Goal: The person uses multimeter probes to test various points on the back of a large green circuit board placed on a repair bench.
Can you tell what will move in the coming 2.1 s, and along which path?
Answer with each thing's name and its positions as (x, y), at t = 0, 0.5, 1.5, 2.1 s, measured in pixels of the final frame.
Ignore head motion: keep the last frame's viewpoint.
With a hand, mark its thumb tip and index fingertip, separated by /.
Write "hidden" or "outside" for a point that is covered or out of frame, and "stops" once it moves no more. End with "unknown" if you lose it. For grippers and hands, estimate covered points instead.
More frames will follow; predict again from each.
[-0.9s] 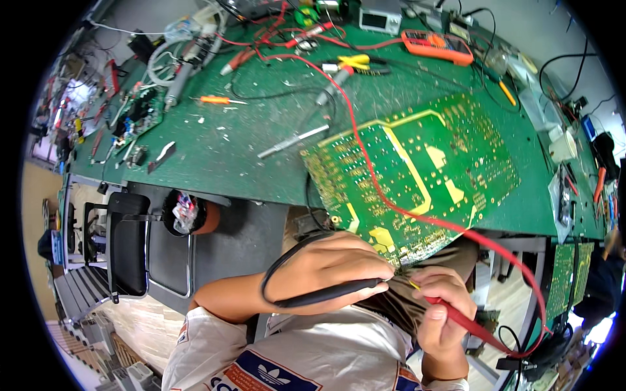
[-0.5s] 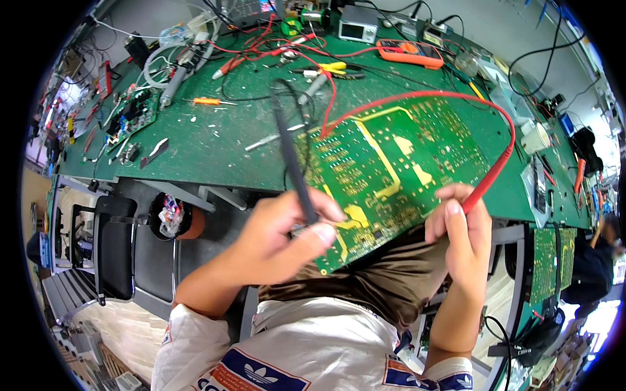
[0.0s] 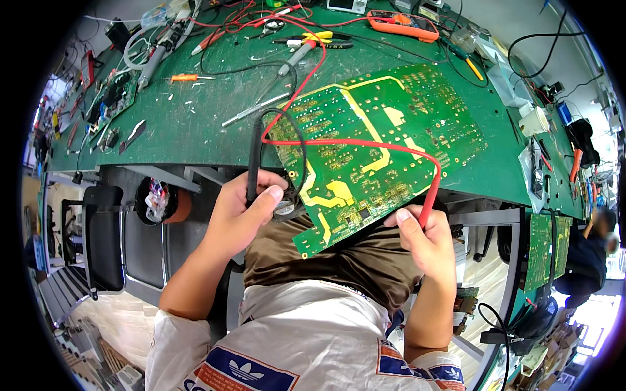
black multimeter probe: (252, 181) (254, 175) (244, 172) (126, 125)
red multimeter probe: (426, 207) (422, 217) (437, 220) (499, 230)
left hand: (275, 191)/(280, 189) (270, 189)/(288, 186) (244, 193)/(271, 194) (128, 160)/(132, 159)
right hand: (397, 214)/(387, 225) (382, 220)/(371, 230) (407, 228)/(398, 224) (504, 238)/(492, 216)

